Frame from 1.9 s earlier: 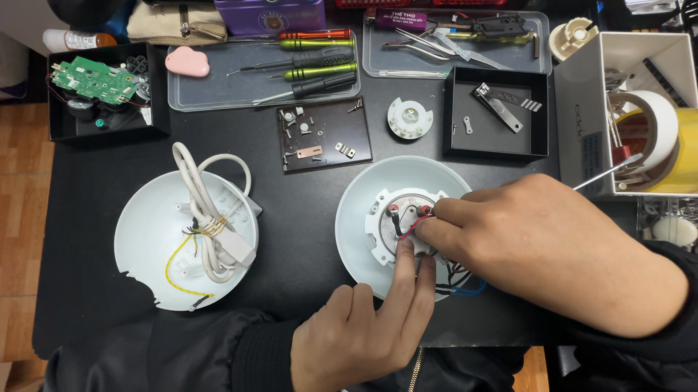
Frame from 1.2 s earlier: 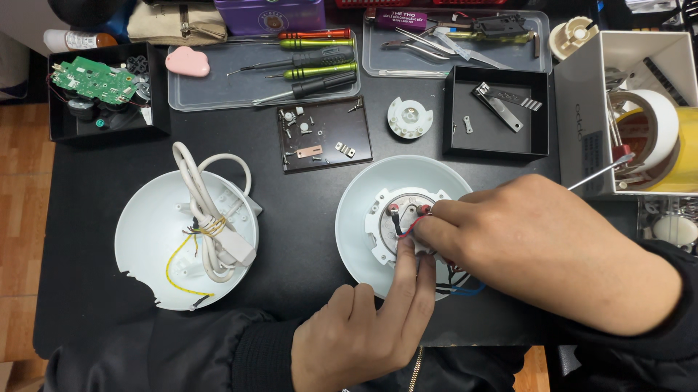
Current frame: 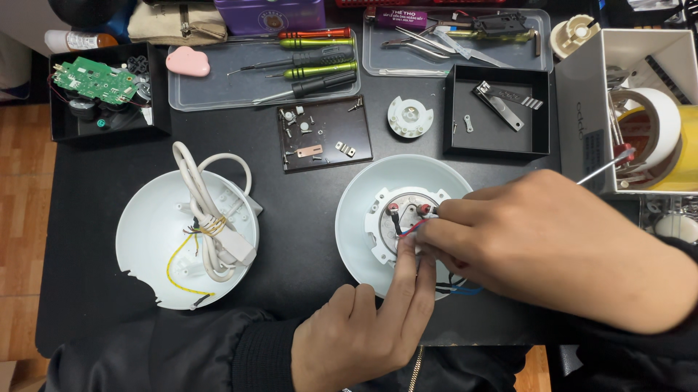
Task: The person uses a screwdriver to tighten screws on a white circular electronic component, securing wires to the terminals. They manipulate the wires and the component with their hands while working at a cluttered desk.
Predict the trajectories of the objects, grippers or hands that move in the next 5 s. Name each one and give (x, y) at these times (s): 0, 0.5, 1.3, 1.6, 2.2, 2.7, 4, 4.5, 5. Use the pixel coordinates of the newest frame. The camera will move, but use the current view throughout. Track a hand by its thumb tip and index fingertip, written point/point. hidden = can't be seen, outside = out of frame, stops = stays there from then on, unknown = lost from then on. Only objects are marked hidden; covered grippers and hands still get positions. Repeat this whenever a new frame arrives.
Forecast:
red-handled screwdriver: (589, 176) (615, 267) (469, 251) (465, 252) (460, 255) (462, 251) hidden (604, 192) (615, 193)
right hand: (457, 242)/(455, 240) (584, 283)/(540, 255) (517, 253)/(477, 292) (523, 260)/(464, 289) (542, 260)/(464, 288) (543, 257)/(459, 283) (468, 245)/(443, 240) (472, 220)/(463, 241) (482, 230)/(475, 236)

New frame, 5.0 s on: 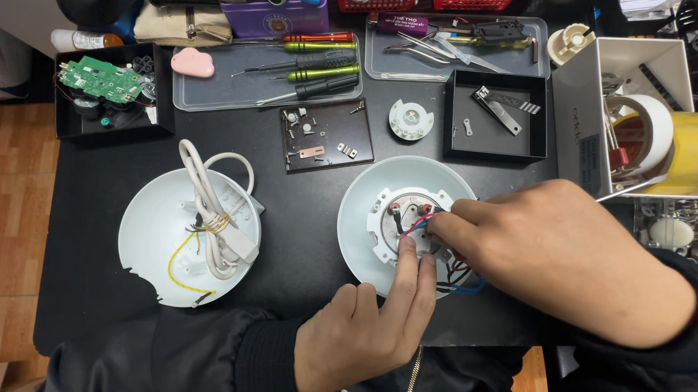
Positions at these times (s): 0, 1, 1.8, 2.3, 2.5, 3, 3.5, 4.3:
red-handled screwdriver: (611, 196) (593, 222) (592, 213) (584, 199) (583, 192) (583, 189) (584, 189) (616, 266)
right hand: (482, 232)/(475, 238) (443, 225)/(451, 254) (460, 225)/(459, 247) (461, 230)/(448, 233) (463, 230)/(454, 236) (465, 221)/(455, 233) (462, 223)/(463, 236) (549, 286)/(539, 261)

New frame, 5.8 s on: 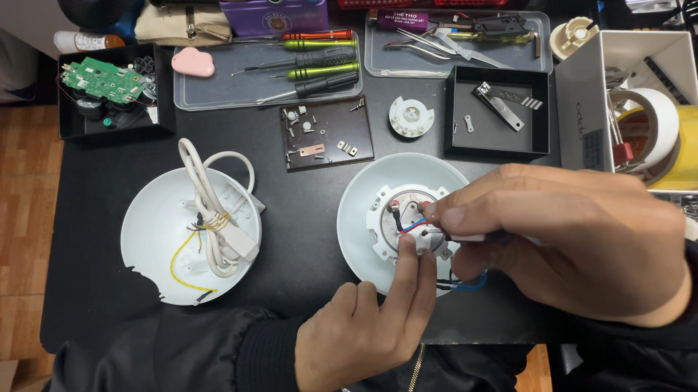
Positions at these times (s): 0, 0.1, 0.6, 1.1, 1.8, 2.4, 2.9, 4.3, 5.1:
red-handled screwdriver: (480, 236) (480, 236) (458, 231) (466, 197) (455, 243) (464, 274) (474, 291) (473, 249) (472, 245)
left hand: (416, 285)/(426, 252) (415, 285)/(426, 251) (416, 284)/(426, 252) (421, 284)/(426, 252) (427, 286)/(409, 283) (418, 291)/(421, 261) (427, 302)/(422, 261) (426, 273)/(420, 259) (426, 282)/(424, 254)
right hand: (462, 215)/(456, 218) (456, 214)/(455, 221) (446, 220)/(452, 212) (456, 210)/(468, 158) (446, 255)/(434, 249) (427, 304)/(449, 273) (460, 320)/(443, 298) (475, 270)/(443, 272) (476, 276)/(445, 264)

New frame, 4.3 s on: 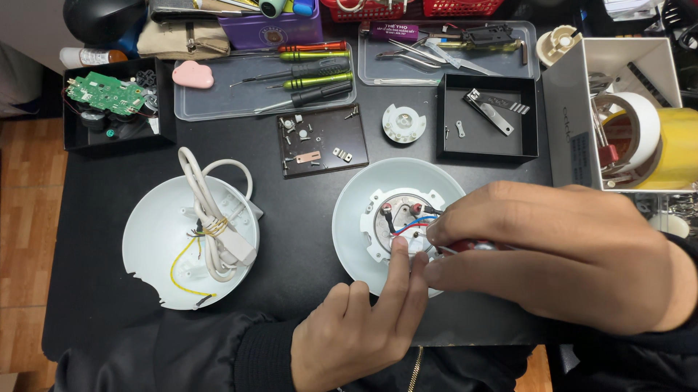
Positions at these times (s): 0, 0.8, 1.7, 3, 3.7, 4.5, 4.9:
red-handled screwdriver: (462, 247) (463, 245) (459, 265) (438, 249) (452, 246) (471, 239) (466, 255)
left hand: (419, 273)/(413, 259) (419, 281)/(417, 254) (412, 286)/(419, 255) (414, 285)/(421, 255) (416, 287)/(411, 270) (412, 284)/(414, 257) (417, 281)/(416, 259)
right hand: (465, 267)/(434, 270) (468, 274)/(438, 264) (430, 296)/(443, 262) (450, 271)/(439, 264) (446, 270)/(421, 269) (440, 257)/(426, 257) (419, 278)/(455, 270)

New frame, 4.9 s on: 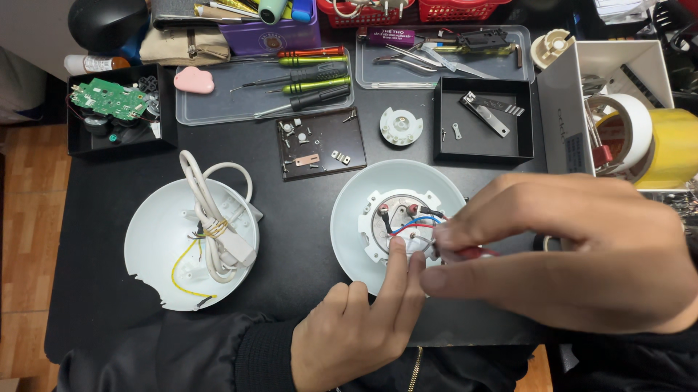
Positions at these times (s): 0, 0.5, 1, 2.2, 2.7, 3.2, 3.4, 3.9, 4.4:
red-handled screwdriver: (460, 253) (466, 243) (460, 248) hidden (454, 267) (456, 263) (450, 257) (458, 254) (453, 247)
left hand: (414, 280)/(414, 258) (412, 283)/(411, 259) (412, 285)/(409, 264) (410, 286)/(411, 262) (404, 294)/(410, 270) (409, 289)/(407, 275) (408, 287)/(416, 259) stops
right hand: (415, 275)/(449, 267) (420, 262)/(438, 261) (411, 270)/(438, 259) (463, 268)/(415, 261) (420, 296)/(408, 274) (449, 279)/(420, 272) (431, 280)/(436, 266) (418, 281)/(467, 270) (422, 273)/(409, 262)

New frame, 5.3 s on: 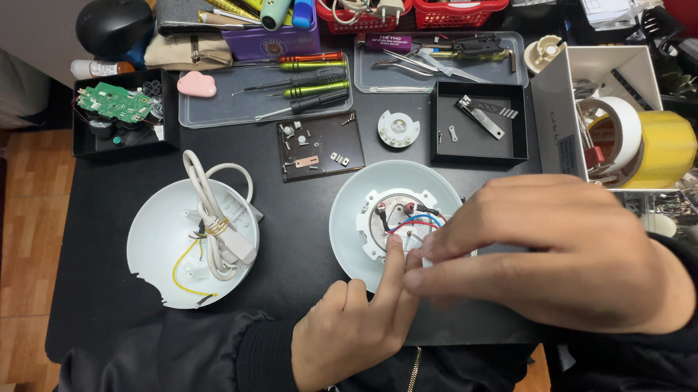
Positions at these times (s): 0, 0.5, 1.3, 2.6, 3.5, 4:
red-handled screwdriver: (447, 257) (449, 243) (445, 243) hidden (497, 205) (592, 184)
left hand: (403, 286)/(409, 264) (403, 286)/(413, 252) (407, 284)/(408, 262) (405, 286)/(416, 255) (373, 285)/(408, 249) (391, 302)/(387, 277)
right hand: (440, 268)/(408, 276) (445, 265)/(409, 250) (409, 263)/(398, 269) (431, 242)/(423, 245) (492, 211)/(496, 171) (584, 186)/(597, 140)

